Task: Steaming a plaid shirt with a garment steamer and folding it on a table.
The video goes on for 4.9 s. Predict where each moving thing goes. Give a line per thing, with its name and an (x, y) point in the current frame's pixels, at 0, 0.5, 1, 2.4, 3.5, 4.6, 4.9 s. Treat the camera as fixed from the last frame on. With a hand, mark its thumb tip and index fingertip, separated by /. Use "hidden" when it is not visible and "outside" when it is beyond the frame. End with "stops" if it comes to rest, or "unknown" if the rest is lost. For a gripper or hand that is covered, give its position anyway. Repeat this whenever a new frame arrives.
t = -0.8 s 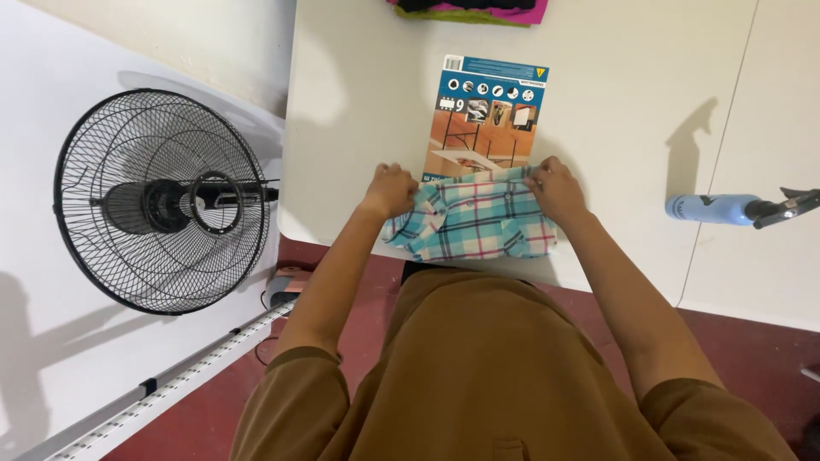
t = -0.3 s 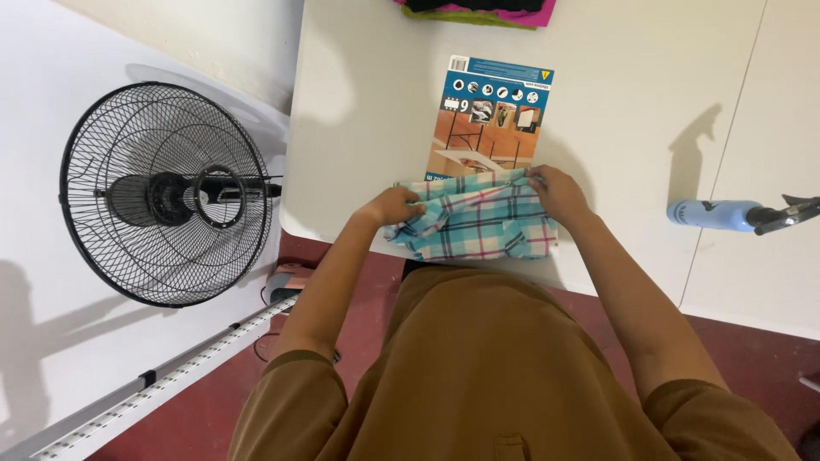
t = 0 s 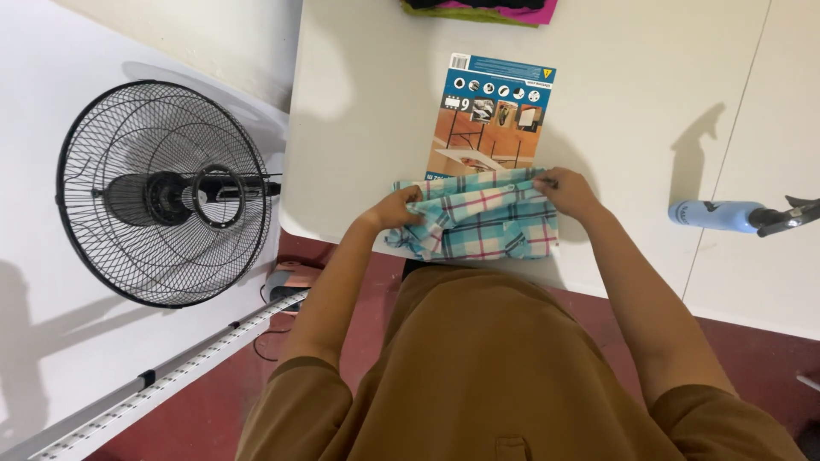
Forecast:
teal plaid shirt: (477, 218) (479, 215) (472, 207) (468, 189) (468, 129) outside outside
left hand: (422, 221)/(418, 206) (425, 188)/(417, 193) (425, 185)/(423, 177) (464, 195)/(435, 156) (427, 144)/(407, 133) outside outside
right hand: (536, 183)/(535, 180) (522, 167)/(530, 166) (492, 206)/(499, 191) (488, 184)/(502, 153) (522, 134)/(539, 126) outside outside

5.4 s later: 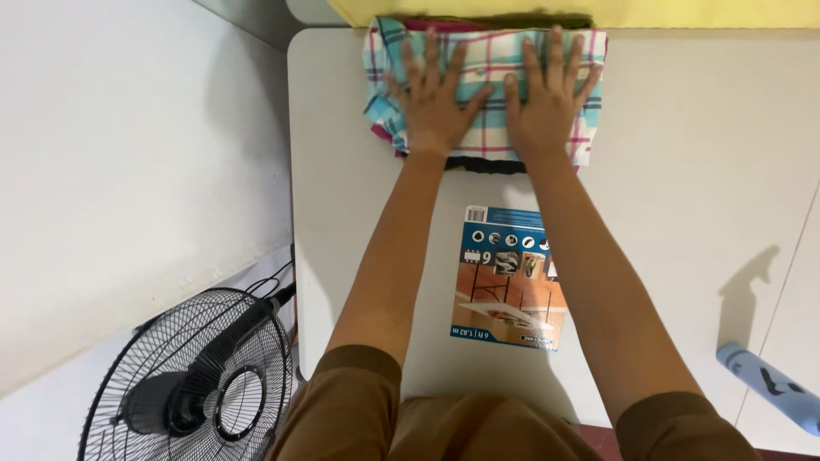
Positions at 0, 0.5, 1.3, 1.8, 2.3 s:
left hand: (490, 86)/(460, 36) (484, 96)/(444, 50) (489, 88)/(446, 45) (494, 117)/(464, 57) (537, 375)/(469, 326)
right hand: (510, 74)/(524, 38) (521, 80)/(543, 47) (523, 80)/(542, 45) (516, 114)/(536, 51) (585, 425)/(600, 339)

